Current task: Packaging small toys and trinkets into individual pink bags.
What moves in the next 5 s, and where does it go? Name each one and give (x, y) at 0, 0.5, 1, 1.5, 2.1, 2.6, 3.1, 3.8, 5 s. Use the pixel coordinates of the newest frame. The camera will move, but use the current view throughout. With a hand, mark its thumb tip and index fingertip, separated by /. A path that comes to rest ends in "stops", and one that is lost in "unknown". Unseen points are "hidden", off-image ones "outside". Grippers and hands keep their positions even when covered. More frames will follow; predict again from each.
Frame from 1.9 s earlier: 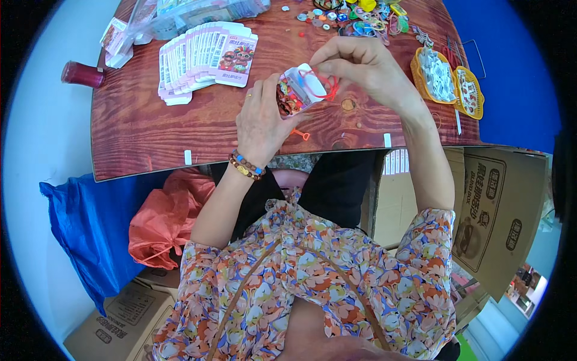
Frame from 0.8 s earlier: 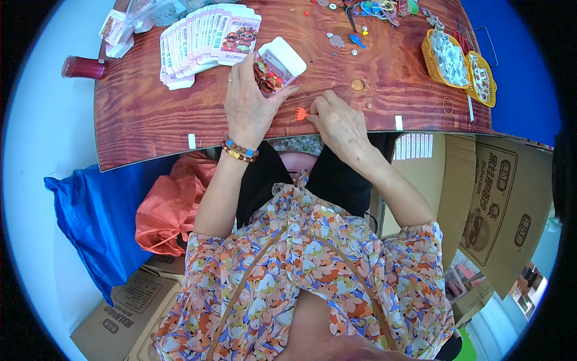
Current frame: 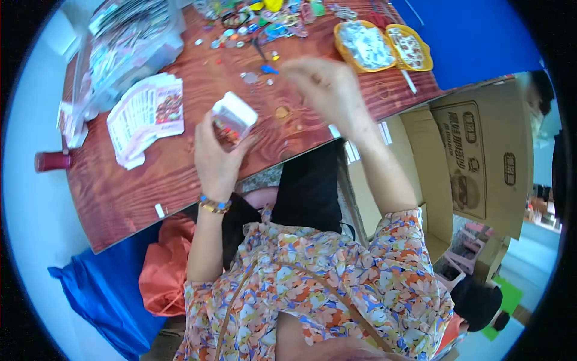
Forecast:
pink cartoon-printed box: (232, 123) (242, 122) (253, 121) (264, 121) (289, 107) (289, 108) (298, 98) (274, 106) (273, 97)
small white packet: hidden hidden (377, 31) (380, 31) (373, 35) (381, 32) (305, 93) hidden hidden
right hand: (293, 76)/(288, 67) (372, 32)/(375, 33) (382, 27)/(381, 25) (382, 28)/(382, 28) (378, 32)/(376, 29) (383, 32)/(381, 31) (314, 91)/(313, 83) (412, 48)/(418, 47) (296, 111)/(295, 94)

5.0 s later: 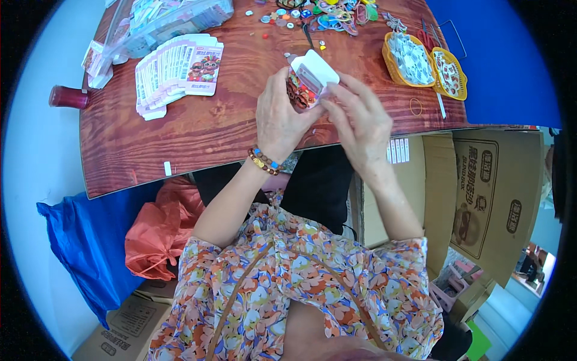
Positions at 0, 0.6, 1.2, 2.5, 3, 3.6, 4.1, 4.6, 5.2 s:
pink cartoon-printed box: (308, 83) (308, 107) (308, 130) (301, 141) (303, 148) (316, 142) (426, 160) (418, 154) (408, 149)
left hand: (322, 106)/(290, 68) (297, 110)/(290, 76) (297, 127)/(297, 105) (300, 133)/(293, 101) (300, 140)/(303, 117) (308, 130)/(312, 113) (295, 134)/(302, 114) (217, 117)/(212, 101) (197, 70)/(167, 59)
right hand: (330, 100)/(333, 83) (334, 102)/(331, 87) (328, 111)/(322, 102) (324, 126)/(312, 111) (324, 138)/(311, 122) (339, 139)/(334, 112) (425, 162)/(428, 157) (420, 147)/(421, 145) (443, 135)/(448, 130)

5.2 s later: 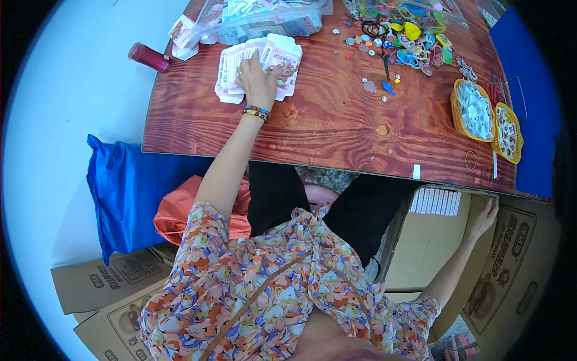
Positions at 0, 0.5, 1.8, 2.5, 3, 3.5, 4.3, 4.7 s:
pink cartoon-printed box: (282, 69) (276, 85) (337, 137) (340, 156) (343, 163) (342, 164) (348, 165) (339, 156)
left hand: (280, 71)/(254, 54) (260, 71)/(255, 68) (334, 136)/(329, 112) (337, 152)/(336, 127) (342, 160)/(331, 125) (343, 159)/(333, 123) (346, 158)/(351, 128) (334, 137)/(335, 111)
right hand: (490, 199)/(495, 195) (436, 116)/(431, 100) (361, 127)/(362, 110) (368, 126)/(361, 125) (363, 139)/(356, 129) (366, 151)/(355, 134) (369, 151)/(363, 134) (360, 138)/(355, 119)

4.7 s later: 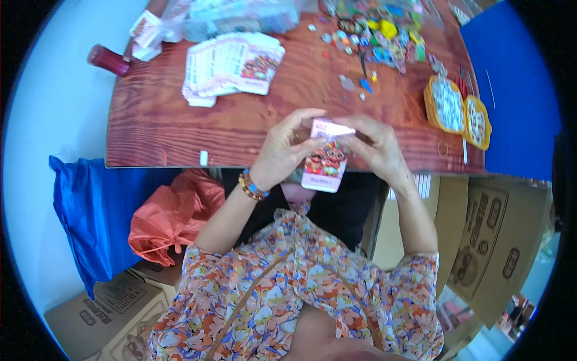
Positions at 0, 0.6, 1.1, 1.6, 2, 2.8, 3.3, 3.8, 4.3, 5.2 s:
pink cartoon-printed box: (326, 156) (243, 102) (232, 108) (221, 84) (239, 85) (340, 83) (301, 92) (301, 96) (314, 86) (320, 84)
pink cartoon character card: hidden hidden (260, 9) outside (259, 62) (347, 78) hidden hidden hidden hidden
pale blue elastic loop: hidden hidden hidden hidden hidden hidden (381, 57) (375, 54) (379, 41) (332, 68)
left hand: (320, 138)/(319, 112) (270, 116)/(230, 86) (252, 124)/(219, 95) (241, 100)/(212, 76) (259, 102)/(225, 64) (346, 108)/(329, 59) (323, 106)/(293, 78) (317, 116)/(290, 79) (322, 109)/(302, 68) (325, 107)/(307, 67)
right hand: (346, 137)/(339, 119) (275, 24)/(272, 23) (266, 6)/(276, 2) outside (276, 37)/(278, 39) (371, 102)/(371, 83) (386, 77)/(383, 70) (379, 55)/(377, 53) (387, 33)/(378, 33) (339, 71)/(334, 57)

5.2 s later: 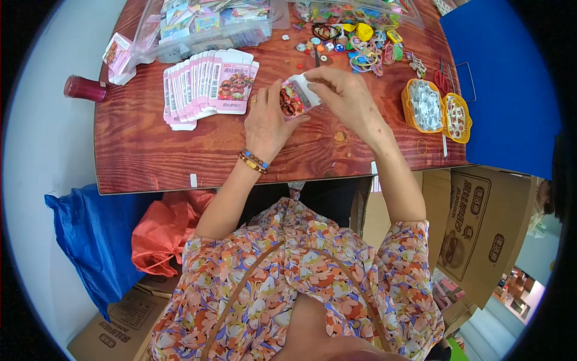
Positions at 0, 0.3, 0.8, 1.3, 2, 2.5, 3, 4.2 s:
pink cartoon-printed box: (296, 97) (283, 94) (282, 101) (285, 98) (294, 98) (292, 92) (293, 90) (332, 118)
black toy sword: (317, 58) (317, 58) (319, 67) (323, 67) (299, 89) (299, 84) hidden (352, 126)
left hand: (302, 119)/(281, 82) (294, 116)/(266, 83) (292, 120)/(263, 87) (291, 119)/(266, 85) (307, 117)/(282, 79) (306, 113)/(275, 80) (305, 111)/(278, 78) (338, 140)/(325, 98)
right hand: (313, 87)/(308, 72) (325, 56)/(318, 52) (315, 62)/(325, 61) (321, 52)/(322, 40) (308, 82)/(309, 79) (321, 77)/(322, 77) (312, 100)/(306, 88) (434, 102)/(433, 100)

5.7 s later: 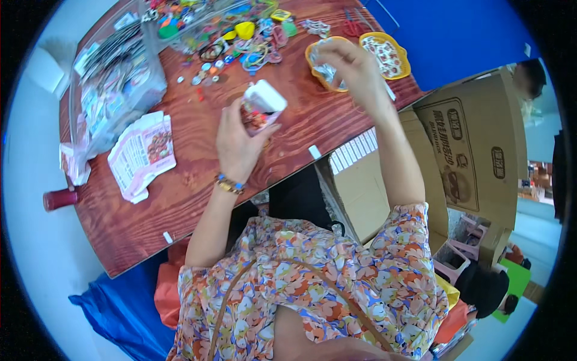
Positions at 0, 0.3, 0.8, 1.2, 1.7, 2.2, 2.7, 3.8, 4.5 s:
pink cartoon-printed box: (261, 108) (243, 122) (267, 113) (249, 118) (242, 105) (248, 106) (248, 135) (256, 155) (260, 160)
black toy sword: (268, 114) (249, 127) (277, 119) hidden hidden hidden hidden hidden hidden
small yellow-backed sticker: hidden (391, 57) (334, 66) hidden hidden hidden hidden hidden hidden
left hand: (276, 128)/(244, 99) (262, 138)/(227, 113) (278, 133)/(246, 104) (269, 133)/(232, 103) (259, 122)/(219, 99) (257, 125)/(223, 98) (236, 146)/(222, 115) (249, 159)/(236, 131) (252, 157)/(246, 125)
right hand: (322, 56)/(317, 51) (390, 61)/(396, 62) (344, 60)/(342, 56) (262, 106)/(258, 99) (251, 129)/(257, 106) (263, 118)/(260, 101) (270, 123)/(261, 111) (266, 130)/(254, 124) (273, 149)/(256, 131)

